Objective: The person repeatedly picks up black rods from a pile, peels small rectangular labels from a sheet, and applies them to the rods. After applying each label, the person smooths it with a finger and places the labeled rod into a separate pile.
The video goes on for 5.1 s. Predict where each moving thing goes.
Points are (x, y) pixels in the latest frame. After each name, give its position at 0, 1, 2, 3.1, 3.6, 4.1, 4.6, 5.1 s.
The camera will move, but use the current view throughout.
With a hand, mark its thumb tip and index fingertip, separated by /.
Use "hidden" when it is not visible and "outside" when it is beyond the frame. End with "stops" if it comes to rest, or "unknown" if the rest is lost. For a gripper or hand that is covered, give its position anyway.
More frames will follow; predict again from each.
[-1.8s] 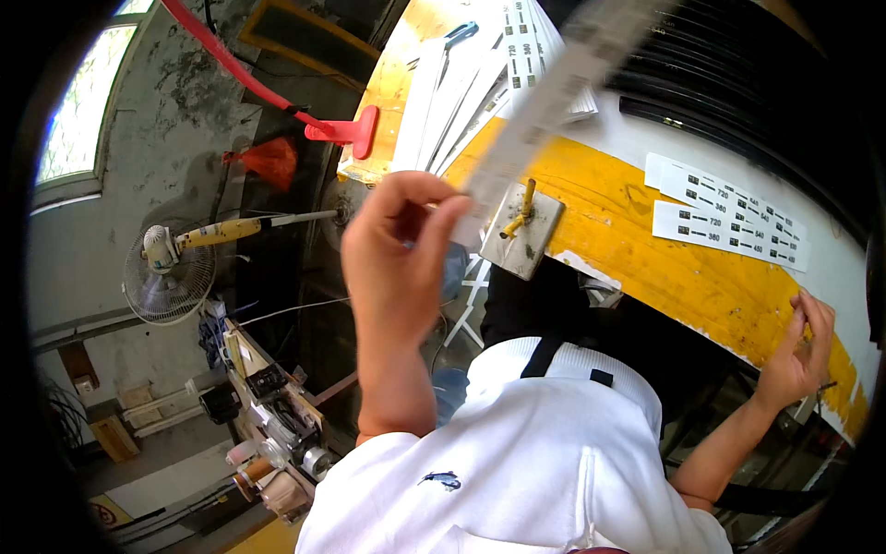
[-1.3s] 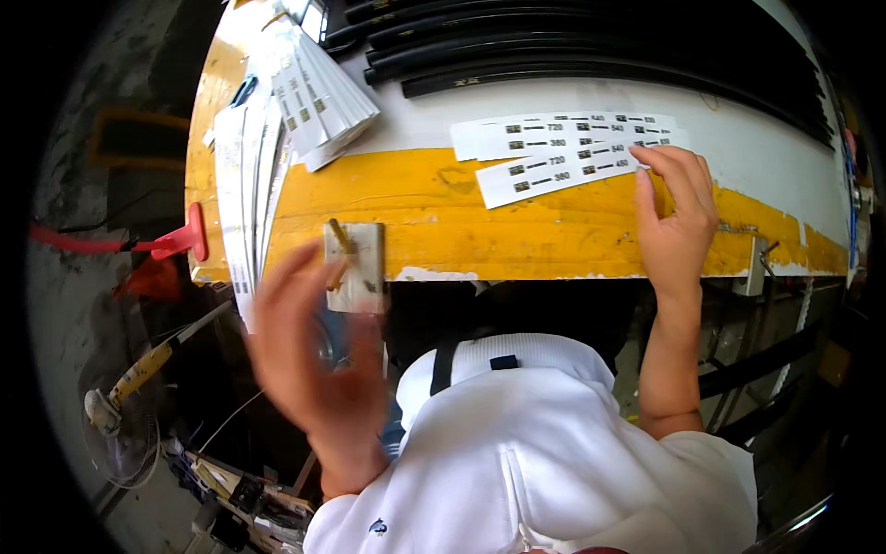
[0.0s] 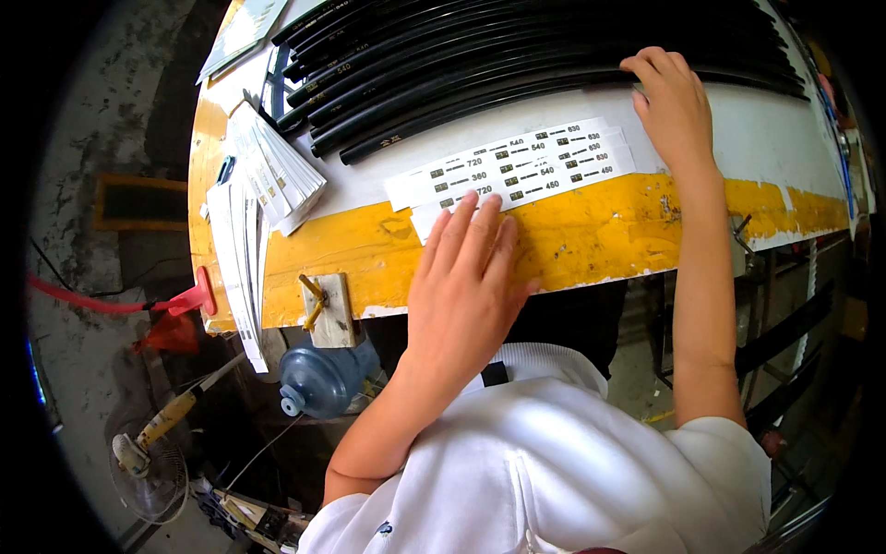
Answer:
long black rod: (581, 80) (553, 233) (554, 262) (533, 248) stops
clear label with gold 540 print: (529, 176) (529, 176) (529, 176) (531, 173) (533, 172) (523, 198) (450, 333) (382, 353)
left hand: (521, 278)/(510, 218) (492, 281)/(492, 242) (512, 302)/(494, 261) (556, 302)/(507, 216) (552, 294)/(507, 213) (552, 295)/(507, 224) (432, 340)/(425, 288) (379, 358)/(366, 359)
right hand: (644, 87)/(631, 60) (676, 230)/(670, 216) (633, 210)/(624, 181) (574, 176)/(577, 171) (566, 172)/(578, 158) (561, 179)/(562, 184) (536, 310)/(539, 306) (445, 346)/(446, 330)

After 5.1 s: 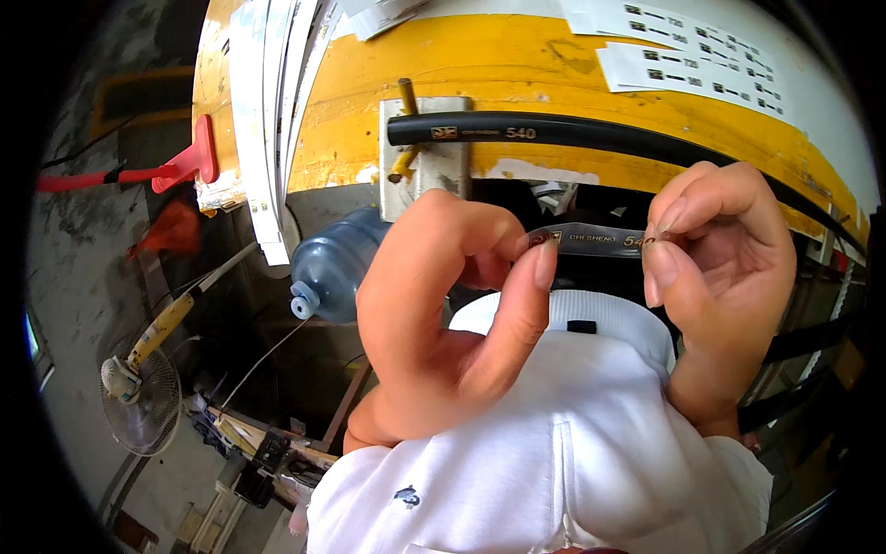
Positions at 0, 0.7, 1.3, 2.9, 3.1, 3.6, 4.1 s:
clear label with gold 540 print: (595, 240) (510, 125) (508, 159) (461, 122) (466, 124) (464, 123) (461, 116)
left hand: (537, 250)/(512, 249) (457, 184)/(432, 125) (426, 187)/(429, 120) (439, 154)/(411, 170) stops
right hand: (651, 246)/(677, 220) (633, 217)/(635, 196) (620, 242)/(650, 224) (558, 165)/(562, 111) (567, 171)/(562, 119) stops

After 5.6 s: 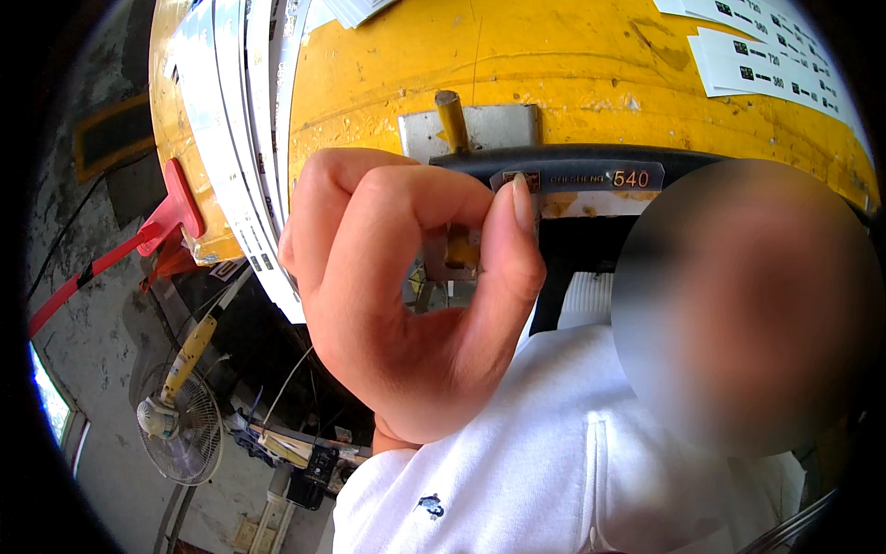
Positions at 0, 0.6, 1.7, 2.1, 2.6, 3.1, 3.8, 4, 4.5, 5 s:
long black rod: (671, 166) (671, 166) (691, 172) (697, 174) (704, 167) (790, 367) (844, 399) (834, 353) (848, 364) hidden
clear label with gold 540 print: (576, 179) (571, 179) (577, 171) (574, 165) (562, 167) (679, 429) (793, 339) (768, 311) hidden hidden
left hand: (507, 193)/(467, 229) (495, 186)/(466, 224) (443, 192)/(425, 167) (447, 188)/(428, 169) (448, 186)/(423, 187) (528, 520)/(475, 483) (753, 354)/(757, 357) (746, 323)/(750, 327) (742, 304)/(746, 301) (782, 283)/(803, 281)
right hand: (734, 230)/(735, 178) (652, 256)/(642, 161) (588, 234)/(516, 158) (646, 247)/(618, 137) (699, 221)/(710, 132) (818, 307)/(860, 298) (833, 349)/(840, 382) (805, 309)/(821, 331) (798, 280)/(806, 286) unknown

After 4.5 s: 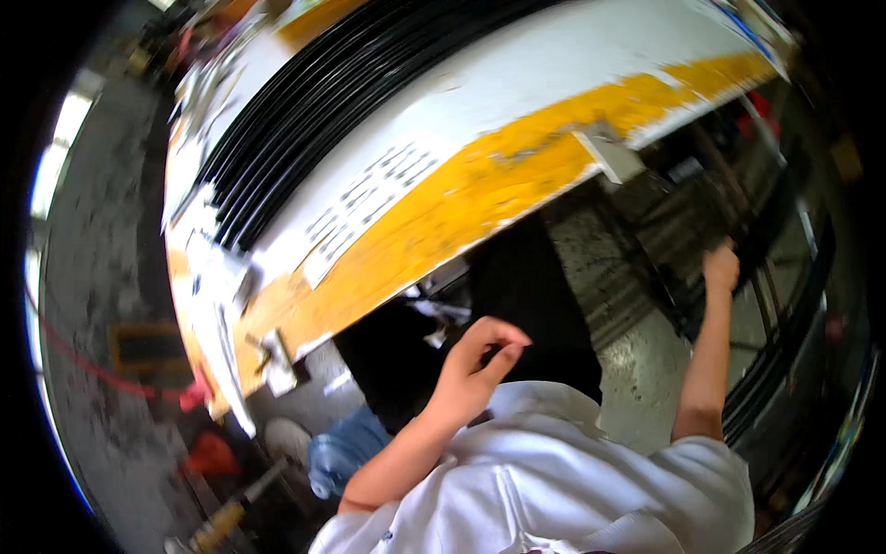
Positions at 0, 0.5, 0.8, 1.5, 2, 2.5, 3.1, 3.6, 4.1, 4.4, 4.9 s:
white printed label strip: (371, 219) (371, 219) (371, 219) (371, 219) (371, 219) (371, 219) (371, 219) (384, 207) (250, 256) (238, 370) (238, 370)
long black rod: (742, 248) (630, 238) hidden hidden hidden hidden hidden hidden hidden hidden hidden
long black rod: (381, 94) (381, 94) (385, 109) (422, 226) (430, 249) (432, 272) (457, 265) stops
long black rod: hidden (397, 142) (397, 142) (397, 142) (397, 142) (397, 142) (397, 142) (397, 142) (375, 134) (361, 129) (361, 129)
left hand: (515, 349)/(521, 344) (418, 322)/(416, 309) (355, 326)/(338, 310) (351, 281)/(327, 258) (353, 305)/(340, 281) (365, 313)/(347, 288) (340, 276)/(323, 256) (362, 255)/(336, 223) (237, 333)/(239, 332) (220, 370)/(204, 362) (414, 298)/(356, 256)
right hand: (709, 250)/(724, 243) (535, 58)/(511, 30) (463, 55)/(438, 40) (584, 99)/(568, 86) (540, 181)/(512, 167) (504, 183)/(482, 170) (430, 185)/(417, 168) (423, 183)/(420, 169) unknown

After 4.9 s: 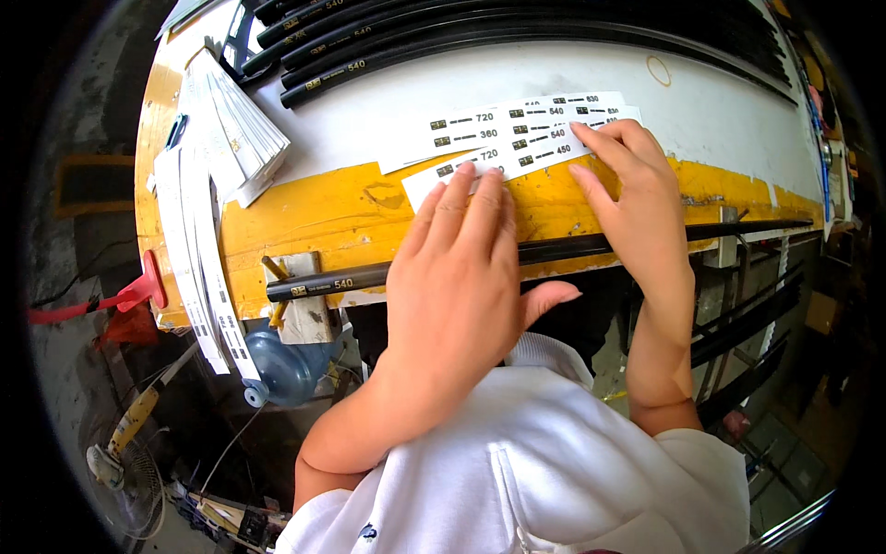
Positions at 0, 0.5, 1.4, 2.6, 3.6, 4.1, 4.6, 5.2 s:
clear label with gold 540 print: (540, 138) (540, 138) (541, 138) (578, 245) (353, 350) (324, 284) (332, 283) (332, 283)
left hand: (557, 292)/(499, 197) (553, 281)/(503, 182) (549, 280)/(502, 188) (548, 284)/(483, 190) (325, 349)/(313, 360) (302, 289)/(291, 304) (311, 292)/(297, 308) (312, 291)/(295, 311)
right hand: (581, 170)/(582, 132) (580, 167)/(575, 133) (575, 168)/(579, 135) (648, 240)/(646, 242) (417, 344)/(410, 346) (378, 275)/(358, 263) (395, 277)/(367, 263) (400, 280)/(370, 266)

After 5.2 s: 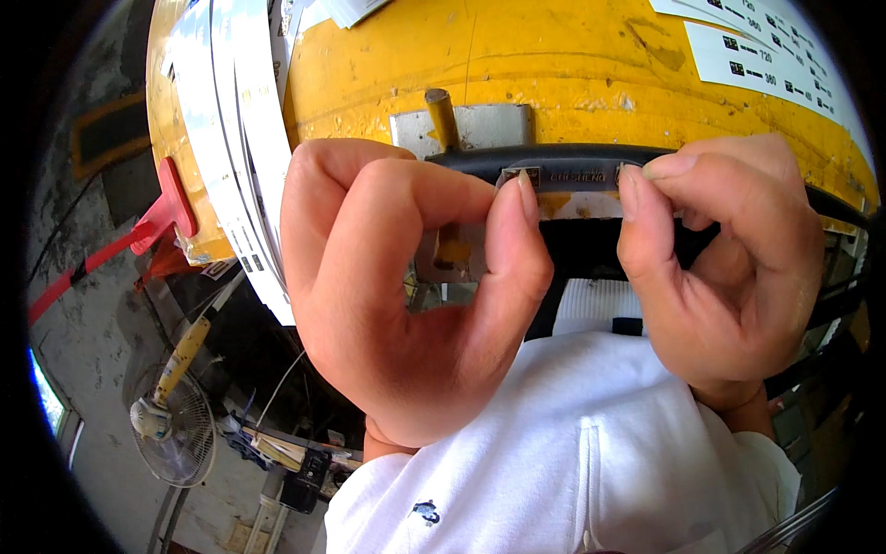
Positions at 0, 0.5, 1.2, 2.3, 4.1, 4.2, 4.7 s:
long black rod: (648, 157) (648, 157) (648, 157) (648, 157) (648, 157) (678, 172) (683, 172)
left hand: (500, 187)/(463, 227) (499, 194)/(462, 230) (500, 202)/(461, 234) (497, 197)/(462, 236) (400, 180)/(389, 190) (402, 174)/(404, 175) (427, 175)/(412, 183)
right hand: (646, 189)/(670, 159) (645, 200)/(659, 170) (642, 200)/(657, 171) (641, 197)/(654, 170) (641, 243)/(609, 160) (639, 239)/(608, 157) (605, 244)/(534, 149)

